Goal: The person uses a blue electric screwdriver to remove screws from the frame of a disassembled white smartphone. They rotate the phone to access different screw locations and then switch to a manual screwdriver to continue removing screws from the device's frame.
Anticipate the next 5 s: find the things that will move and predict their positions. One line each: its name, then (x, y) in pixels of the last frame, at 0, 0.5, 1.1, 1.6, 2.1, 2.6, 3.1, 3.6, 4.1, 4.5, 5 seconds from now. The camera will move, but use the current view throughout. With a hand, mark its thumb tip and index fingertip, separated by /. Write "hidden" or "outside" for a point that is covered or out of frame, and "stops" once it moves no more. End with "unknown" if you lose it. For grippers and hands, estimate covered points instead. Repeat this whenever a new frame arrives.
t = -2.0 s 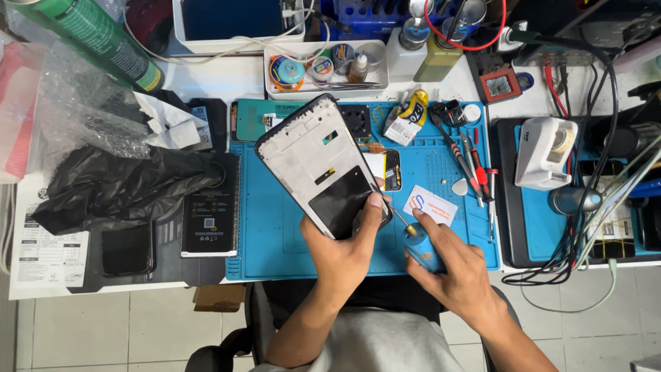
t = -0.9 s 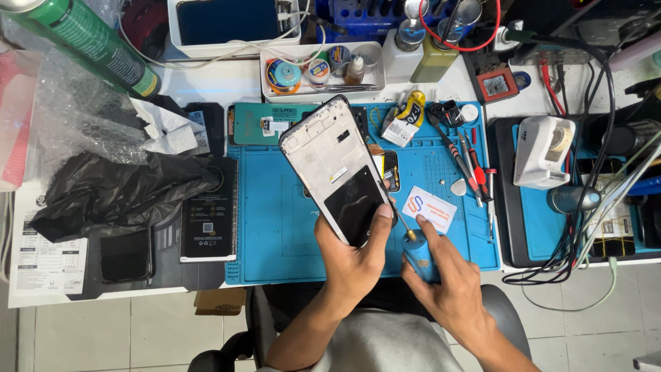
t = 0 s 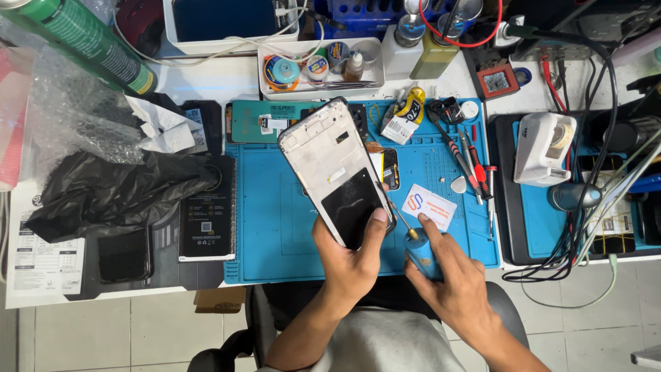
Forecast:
white and black smartphone frame: (337, 174) (312, 178) (331, 182) (349, 191) (356, 196) (355, 189) (359, 197) (334, 192) (342, 192) (344, 196) (344, 198)
blue electric screwdriver: (421, 254) (426, 261) (428, 254) (432, 239) (431, 229) (445, 225) (433, 254) (415, 260) (422, 246) (423, 246) (429, 245)
left hand: (380, 213)/(375, 193) (360, 215)/(359, 191) (373, 221)/(373, 203) (386, 230)/(389, 209) (392, 235)/(387, 217) (322, 225)/(379, 200) (317, 230)/(375, 163) (355, 183)/(348, 156) (363, 175)/(359, 157) (366, 177)/(362, 163) (367, 179)/(362, 164)
right hand: (408, 261)/(425, 217) (413, 267)/(427, 226) (416, 260)/(429, 214) (418, 246)/(434, 199) (416, 236)/(436, 187) (420, 231)/(454, 180) (416, 263)/(429, 219) (403, 271)/(405, 224) (410, 258)/(419, 207) (409, 259)/(419, 208) (417, 259)/(423, 207)

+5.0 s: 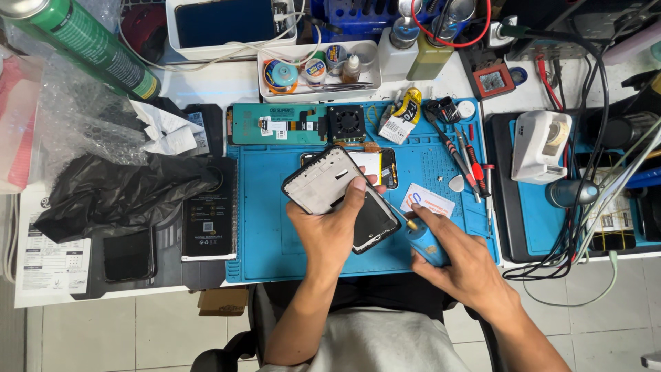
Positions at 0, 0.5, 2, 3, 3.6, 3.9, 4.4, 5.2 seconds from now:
white and black smartphone frame: (340, 197) (341, 198) (356, 204) (356, 219) (342, 210) (344, 224) (341, 216) (346, 235)
blue electric screwdriver: (424, 244) (429, 242) (425, 224) (431, 231) (424, 264) (427, 242) (443, 254) (466, 252)
left hand: (361, 178)/(356, 164) (362, 181)/(359, 166) (382, 190)/(378, 177) (355, 225)/(372, 191) (310, 212)/(352, 183) (307, 220)/(354, 192) (318, 234)/(314, 185) (337, 267)/(308, 204)
right hand: (413, 257)/(419, 206) (416, 252)/(423, 207) (410, 234)/(419, 184) (417, 241)/(428, 189) (410, 276)/(422, 223) (414, 256)/(429, 203) (427, 262)/(433, 216) (472, 271)/(446, 226)

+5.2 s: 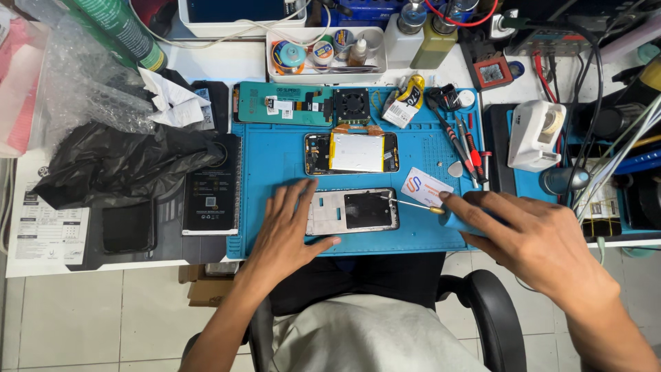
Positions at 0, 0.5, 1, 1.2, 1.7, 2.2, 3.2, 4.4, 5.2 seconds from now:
white and black smartphone frame: (349, 212) (351, 208) (351, 208) (351, 208) (351, 208) (351, 208) (353, 209) (374, 214) (343, 201)
blue electric screwdriver: (467, 220) (465, 239) (467, 253) (487, 246) (500, 210) (459, 200) (425, 219) (513, 176) (474, 190)
left hand: (340, 243)/(314, 181) (373, 235)/(377, 225) (350, 262)/(342, 242) (326, 236)/(315, 221) (282, 154)/(277, 152) (273, 140)/(279, 134) (340, 237)/(340, 172) (282, 161)/(379, 161) (311, 238)/(358, 122)
right hand: (472, 240)/(449, 195) (483, 252)/(431, 214) (496, 264)/(440, 231) (517, 258)/(471, 224) (488, 216)/(491, 173) (446, 213)/(446, 169) (401, 204)/(404, 187) (462, 182)/(493, 151) (440, 178)/(459, 149)

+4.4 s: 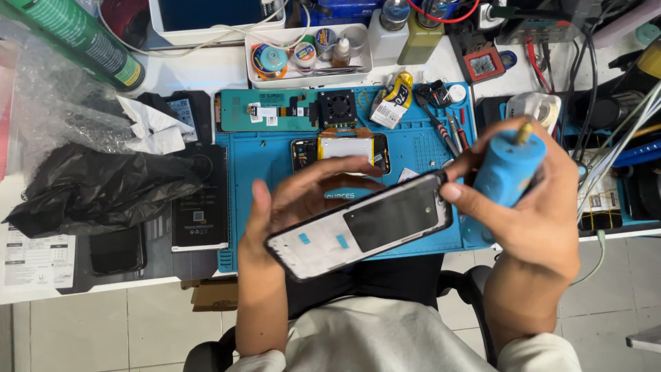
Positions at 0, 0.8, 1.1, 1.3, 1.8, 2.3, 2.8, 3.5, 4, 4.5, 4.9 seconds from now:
white and black smartphone frame: (358, 226) (325, 216) (302, 159) (304, 156) (314, 161) (303, 174) (305, 180) (320, 188) (313, 191) (327, 204) (330, 210)
blue electric screwdriver: (503, 184) (462, 198) (457, 228) (451, 234) (424, 234) (417, 235) (409, 233) (408, 230) (403, 243) (406, 229) (410, 228)
left hand: (251, 184)/(361, 170) (279, 275)/(335, 133) (235, 201)/(346, 133) (242, 180)/(326, 116) (267, 173)/(338, 124) (259, 193)/(321, 132) (264, 197)/(332, 151) (284, 202)/(327, 146) (275, 216)/(317, 153) (292, 225)/(336, 167) (290, 227)/(350, 172)
right hand: (449, 190)/(482, 157) (426, 186)/(446, 153) (420, 232)/(438, 169) (429, 253)/(456, 180) (413, 247)/(424, 184) (409, 248)/(420, 191) (402, 249)/(411, 191) (398, 243)/(412, 186) (392, 255)/(405, 198) (395, 241)/(408, 182) (400, 242)/(415, 179)

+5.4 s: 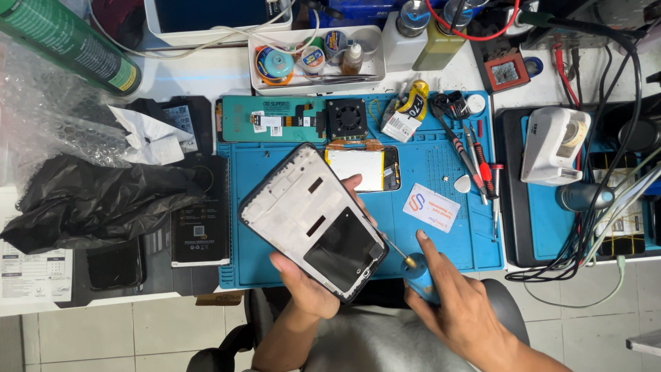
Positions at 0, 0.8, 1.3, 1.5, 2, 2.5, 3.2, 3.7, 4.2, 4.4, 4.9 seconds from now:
white and black smartphone frame: (314, 222) (320, 235) (335, 240) (341, 245) (350, 249) (345, 255) (345, 274) (338, 265) (339, 244) (350, 245) (340, 238)
blue electric screwdriver: (420, 279) (427, 262) (423, 258) (430, 255) (431, 257) (462, 224) (500, 206) (495, 205) (459, 235) (461, 225) (433, 251)
left hand: (264, 258)/(338, 182) (270, 269)/(355, 191) (286, 271)/(361, 195) (298, 283)/(360, 202) (314, 291)/(371, 206) (307, 289)/(370, 216) (301, 269)/(370, 236) (288, 254)/(363, 228) (304, 258)/(355, 200) (325, 261)/(367, 213) (321, 264)/(350, 209)
right hand: (409, 291)/(426, 233) (415, 273)/(432, 216) (411, 268)/(428, 211) (417, 260)/(437, 209) (416, 262)/(435, 209) (452, 237)/(456, 185) (488, 217)/(466, 181) (488, 218)/(467, 179) (448, 250)/(448, 201) (450, 239)/(454, 192) (422, 262)/(428, 210)

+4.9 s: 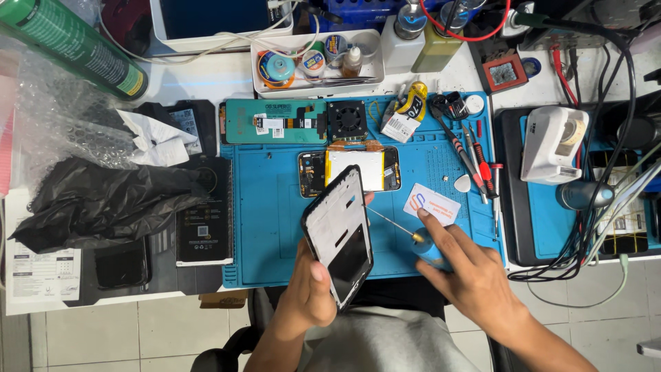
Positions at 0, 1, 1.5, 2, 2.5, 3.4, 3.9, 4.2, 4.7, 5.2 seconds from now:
white and black smartphone frame: (339, 238) (328, 230) (348, 234) (341, 229) (360, 225) (415, 220) (402, 215) (390, 207) (403, 222) (359, 200)
blue electric screwdriver: (431, 251) (402, 278) (414, 260) (411, 259) (419, 255) (448, 254) (437, 255) (432, 254) (449, 244) (422, 272)
left hand: (320, 262)/(348, 210) (304, 264)/(348, 204) (324, 259)/(366, 206) (315, 255)/(362, 206) (336, 245)/(382, 195) (391, 227)/(440, 191) (378, 231)/(427, 180) (364, 221)/(418, 175) (381, 233)/(429, 193) (321, 223)/(392, 167)
right hand: (420, 263)/(425, 210) (390, 288)/(392, 237) (400, 268)/(409, 218) (397, 268)/(404, 218) (404, 263)/(416, 217) (430, 259)/(450, 214) (421, 262)/(440, 217) (415, 261)/(431, 214) (430, 247)/(453, 202) (407, 276)/(425, 232)

